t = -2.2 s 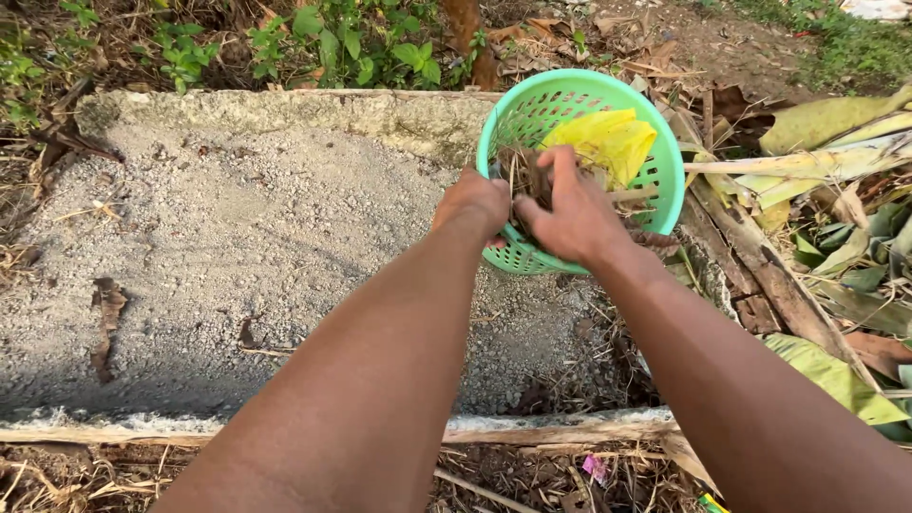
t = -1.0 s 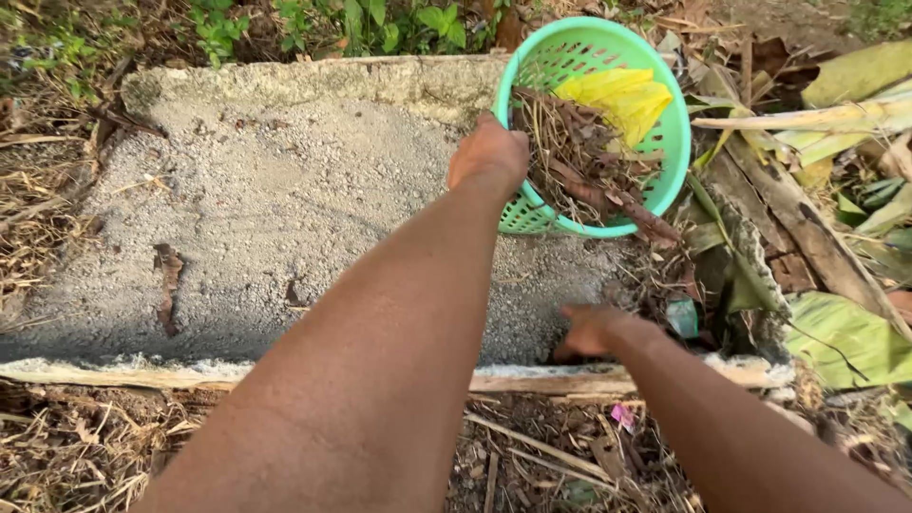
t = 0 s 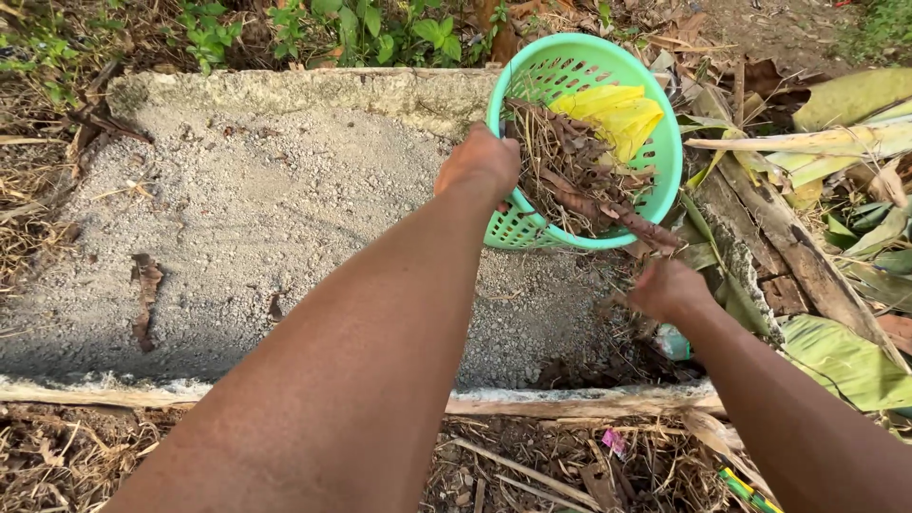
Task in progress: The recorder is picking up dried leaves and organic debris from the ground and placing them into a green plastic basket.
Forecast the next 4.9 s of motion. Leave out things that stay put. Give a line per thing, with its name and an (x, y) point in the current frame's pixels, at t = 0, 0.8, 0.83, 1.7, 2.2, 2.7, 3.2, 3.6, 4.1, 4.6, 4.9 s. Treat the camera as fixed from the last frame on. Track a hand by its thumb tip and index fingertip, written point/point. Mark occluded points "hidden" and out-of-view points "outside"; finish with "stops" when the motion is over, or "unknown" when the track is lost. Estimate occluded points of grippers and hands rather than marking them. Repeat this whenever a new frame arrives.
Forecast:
brown stick-like rolled leaf: (644, 228) (632, 210) (631, 209) (647, 209) (643, 208) (639, 208) (635, 208) (638, 199) (634, 201) (642, 202) (645, 203)
clump of dry grass with pale green wrapper: (667, 336) (651, 289) (651, 289) (740, 67) (538, 122) (557, 119) (575, 125) (569, 116) (563, 116) (577, 116) (584, 120)
left hand: (506, 145)/(485, 144) (492, 126)/(483, 153) (491, 126)/(484, 153) (499, 129)/(486, 137) (499, 129)/(483, 135) (507, 130)/(489, 136) (492, 129)/(486, 152) (493, 116)/(481, 130) (489, 119)/(479, 126) (504, 117)/(486, 124) (505, 123)/(490, 129)
right hand: (629, 304)/(644, 296) (634, 335)/(656, 304) (637, 332)/(657, 304) (745, 80)/(783, 43) (554, 134)/(581, 96) (574, 134)/(600, 120) (682, 235)/(681, 240) (579, 349)/(588, 293) (611, 328)/(613, 331) (695, 97)/(707, 92) (685, 130)/(678, 126)

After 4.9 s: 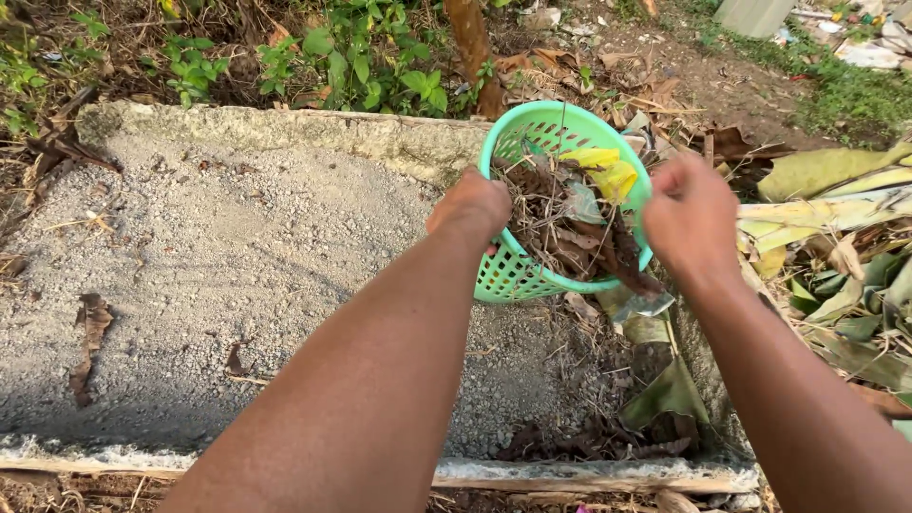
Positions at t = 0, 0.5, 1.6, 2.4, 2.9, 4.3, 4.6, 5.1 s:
brown stick-like rolled leaf: (627, 268) (553, 369) (553, 369) (553, 369) (553, 369) (553, 369) (553, 369) (530, 378)
wilted green banana leaf with stalk: (646, 328) (641, 310) (632, 312) (671, 85) (521, 182) (772, 252) stops
right hand: (662, 200)/(655, 196) (605, 361)/(616, 311) (667, 317)/(666, 341) (719, 79)/(749, 72) (545, 215)/(552, 181) (580, 413)/(611, 370) (529, 391)/(583, 350) (525, 383)/(538, 370)

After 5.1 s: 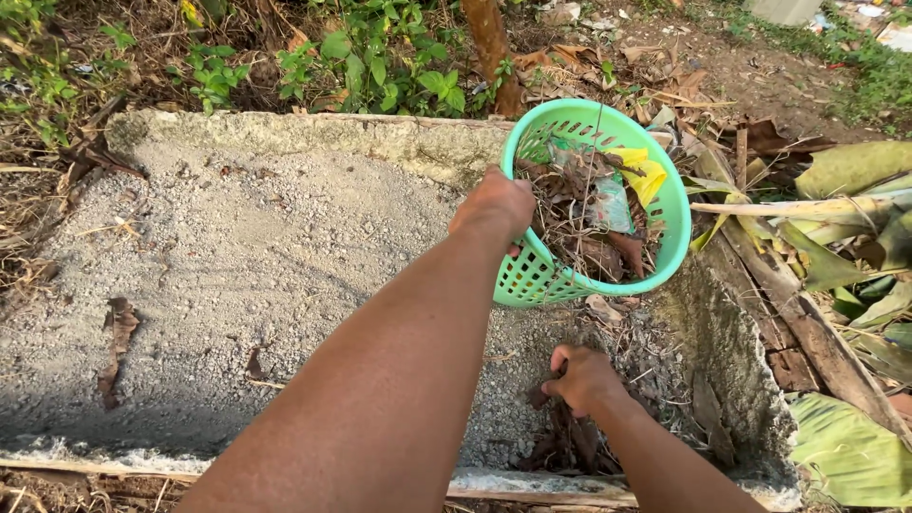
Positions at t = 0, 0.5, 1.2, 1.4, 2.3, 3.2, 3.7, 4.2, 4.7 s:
brown stick-like rolled leaf: (549, 388) (669, 292) (810, 156) (729, 126) (633, 233) (619, 234) stops
handful of dark dried leaves: hidden hidden (582, 428) (582, 428) (582, 428) (571, 432) (607, 349) (738, 246) (566, 208)
left hand: (518, 184)/(494, 175) (511, 186)/(500, 204) (511, 185)/(492, 181) (522, 183)/(508, 208) stops
right hand: (542, 389)/(556, 375) (677, 293)/(681, 300) (815, 167)/(837, 164) (715, 140)/(722, 139) (709, 165)/(706, 197) (571, 453)/(575, 422) (606, 375)/(607, 339) (715, 263)/(754, 248) (553, 235)/(557, 203)

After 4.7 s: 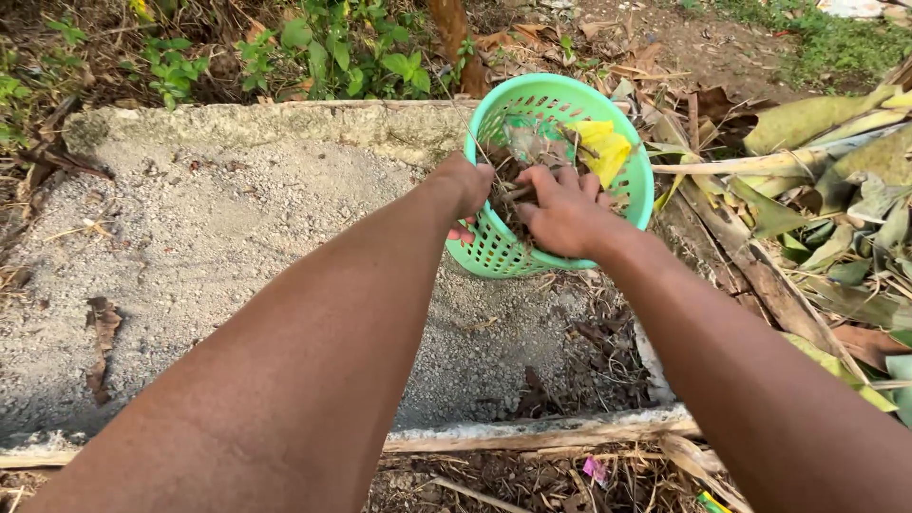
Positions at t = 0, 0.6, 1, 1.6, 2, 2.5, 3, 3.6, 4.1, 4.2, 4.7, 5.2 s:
brown stick-like rolled leaf: (577, 212) (576, 214) (612, 273) (560, 357) hidden hidden hidden hidden hidden hidden hidden hidden
handful of brown leaf scraps: hidden hidden hidden (537, 400) (545, 393) (539, 380) (662, 128) (534, 136) (526, 143) (525, 142) (521, 139) (522, 129)
curled brown leaves and twigs: (596, 339) (596, 339) (596, 339) (596, 339) (596, 339) (596, 339) (596, 339) (596, 339) (596, 339) (562, 332) (599, 289) (550, 138)
right hand: (519, 216)/(521, 184) (625, 176)/(639, 174) (607, 321)/(633, 291) (552, 413)/(590, 350) (514, 381)/(550, 320) (535, 365)/(528, 362) (674, 121)/(692, 97) (634, 136)/(613, 84) (578, 352)/(598, 315) (564, 363)/(584, 317) (614, 304)/(642, 282) (561, 150)/(582, 112)

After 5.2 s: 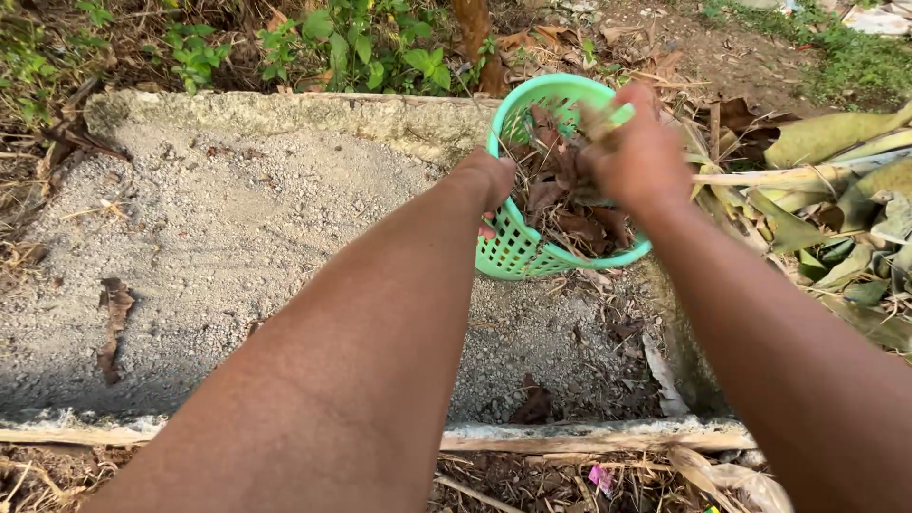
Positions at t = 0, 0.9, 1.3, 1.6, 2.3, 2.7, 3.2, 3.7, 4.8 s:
long pale dried leaf: (663, 375) (663, 375) (641, 386) (630, 392) (603, 330) (603, 330) (598, 323) (759, 218) (578, 179)
curled brown leaves and twigs: (587, 143) (596, 149) (589, 151) (586, 151) (597, 147) (584, 149) (589, 160) (603, 152) hidden
right hand: (586, 154)/(609, 117) (638, 312)/(663, 295) (626, 390)/(646, 348) (627, 400)/(640, 379) (662, 199)/(680, 188) (626, 308)/(649, 283) (599, 348)/(598, 331) (735, 216)/(765, 210) (526, 391)/(548, 366)

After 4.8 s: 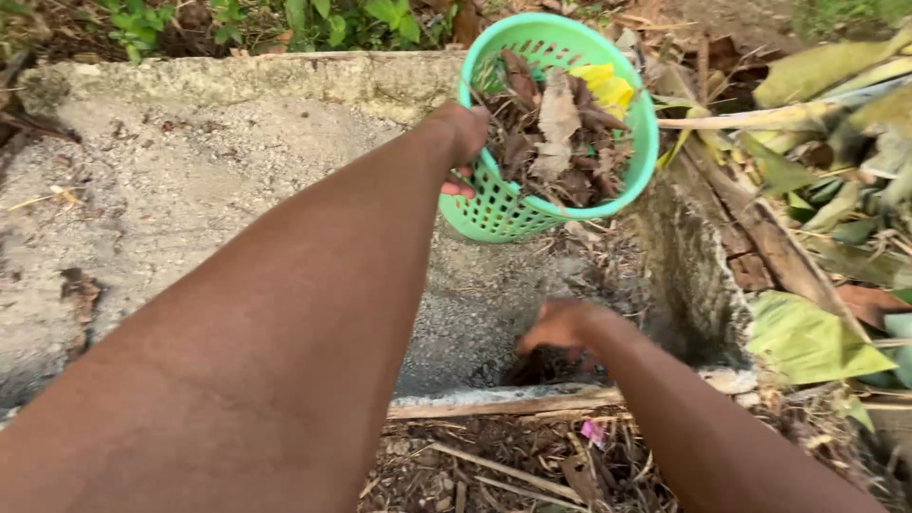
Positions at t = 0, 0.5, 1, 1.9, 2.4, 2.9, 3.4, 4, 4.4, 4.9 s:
green plastic basket: (553, 125) (554, 135) (560, 135) (561, 111) (509, 45) (523, 35) (525, 81) (495, 117) (480, 117) (480, 117)
long pale dried leaf: (556, 125) (552, 133) (556, 135) (550, 119) (514, 15) (519, 8) (507, 75) (471, 86) (447, 84) (443, 81)
dark reddish dried leaf: (527, 368) (506, 377) (516, 370) (578, 68) outside outside (520, 31) (482, 57) (457, 54) (456, 54)
left hand: (478, 112)/(476, 144) (477, 119)/(471, 146) (483, 117)/(478, 154) (484, 101)/(481, 140) (455, 15)/(462, 66) outside/(444, 22) (448, 49)/(441, 75) (411, 51)/(412, 69) (389, 47)/(391, 67) (384, 45)/(385, 69)
right hand: (518, 351)/(540, 326) (529, 372)/(521, 355) (518, 349)/(527, 344) (581, 135)/(570, 113) outside (587, 33)/(600, 31) (645, 105)/(650, 116) (548, 202)/(570, 172) (522, 228)/(551, 180) (548, 236)/(546, 231)

